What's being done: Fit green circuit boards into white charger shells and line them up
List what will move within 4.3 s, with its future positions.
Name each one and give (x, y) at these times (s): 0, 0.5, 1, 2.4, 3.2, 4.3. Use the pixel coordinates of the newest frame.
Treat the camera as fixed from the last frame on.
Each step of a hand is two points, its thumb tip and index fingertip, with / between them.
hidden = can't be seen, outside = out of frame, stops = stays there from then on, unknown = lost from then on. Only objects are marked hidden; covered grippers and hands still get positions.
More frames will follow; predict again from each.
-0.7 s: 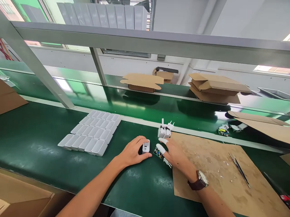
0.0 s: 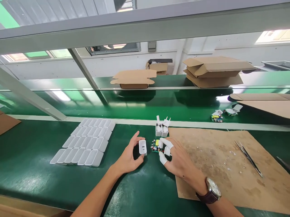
white charger shell: (143, 147) (146, 155) (143, 148) (145, 150) (148, 152) (148, 153)
green circuit board with plug: (157, 146) (158, 143) (151, 151) (151, 151) (152, 153) hidden
green circuit board with plug: (217, 117) (217, 117) (217, 117) (217, 117) (217, 117) (162, 116)
green circuit board with white pad and plug: (232, 112) (232, 112) (232, 112) (232, 112) (232, 112) (166, 108)
left hand: (144, 154)/(138, 132) (148, 164)/(150, 143) (144, 152)/(146, 137) (145, 152)/(148, 139) (150, 158)/(151, 144) (148, 159)/(152, 143)
right hand: (164, 150)/(158, 140) (165, 148)/(161, 137) (161, 158)/(153, 145) (161, 157)/(153, 145) (156, 160)/(153, 144) (171, 116)/(164, 114)

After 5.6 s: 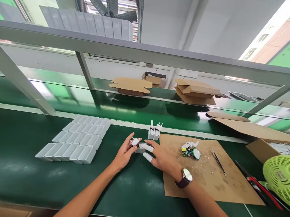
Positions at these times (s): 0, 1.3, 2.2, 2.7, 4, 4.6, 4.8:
white charger shell: (141, 148) (142, 149) (143, 151) (144, 151) (146, 133) stops
white charger shell: hidden hidden hidden hidden (89, 153) (131, 149) (138, 144)
left hand: (137, 145)/(135, 133) (139, 149)/(141, 140) (145, 157)/(140, 137) (146, 155)/(140, 138) (121, 142)/(120, 131) (130, 149)/(125, 154) (140, 144)/(134, 148)
right hand: (147, 154)/(142, 146) (147, 153)/(142, 147) (147, 147)/(142, 145) (146, 147)/(139, 146) (155, 147)/(150, 140) (151, 151)/(145, 143) (176, 151)/(173, 140)

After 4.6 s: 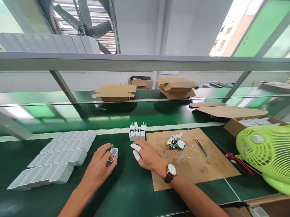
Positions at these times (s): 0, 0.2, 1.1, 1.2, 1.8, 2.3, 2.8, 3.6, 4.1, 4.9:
green circuit board with plug: (172, 143) (172, 143) (135, 163) (133, 165) (131, 162) (131, 160) (134, 145) (128, 152) stops
white charger shell: (113, 154) (122, 148) (121, 151) (121, 151) (119, 152) (120, 150) (122, 156) stops
left hand: (114, 155)/(110, 161) (125, 148)/(120, 153) (126, 155)/(123, 156) (126, 156)/(123, 157) (125, 157)/(124, 145) (122, 158)/(119, 139) (128, 165)/(124, 144) (126, 155)/(127, 144) (126, 155)/(128, 144) (128, 156)/(128, 145)
right hand: (136, 151)/(129, 146) (159, 146)/(156, 136) (138, 165)/(136, 148) (142, 167)/(136, 147) (142, 160)/(129, 154) (140, 161)/(129, 152) (140, 150)/(135, 139) (137, 158)/(128, 148) stops

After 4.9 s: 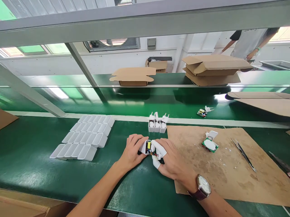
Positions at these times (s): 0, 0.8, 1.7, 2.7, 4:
white charger shell: (144, 148) (144, 147) (144, 146) (145, 148) (146, 127)
left hand: (147, 148)/(148, 138) (147, 148)/(148, 137) (148, 151)/(137, 128) (143, 142)/(141, 132) (143, 129)/(142, 117)
right hand: (158, 153)/(150, 143) (157, 153)/(149, 141) (155, 150)/(148, 143) (154, 150)/(147, 146) (156, 148)/(153, 148)

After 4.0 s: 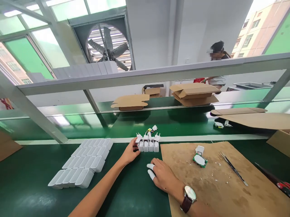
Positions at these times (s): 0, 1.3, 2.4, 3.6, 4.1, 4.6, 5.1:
green circuit board with plug: (150, 131) (150, 172) (145, 174) (135, 161) (133, 164) stops
white charger shell: hidden hidden (138, 162) (138, 169) stops
left hand: (139, 150)/(138, 137) (141, 174)/(142, 161) (130, 160)/(134, 163) (145, 176)/(140, 160) (140, 168)/(140, 160) (142, 169)/(141, 160) (143, 170)/(141, 160)
right hand: (151, 168)/(148, 169) (159, 153)/(153, 150) (155, 182)/(148, 173) (150, 171)/(145, 159) (148, 176)/(141, 163) stops

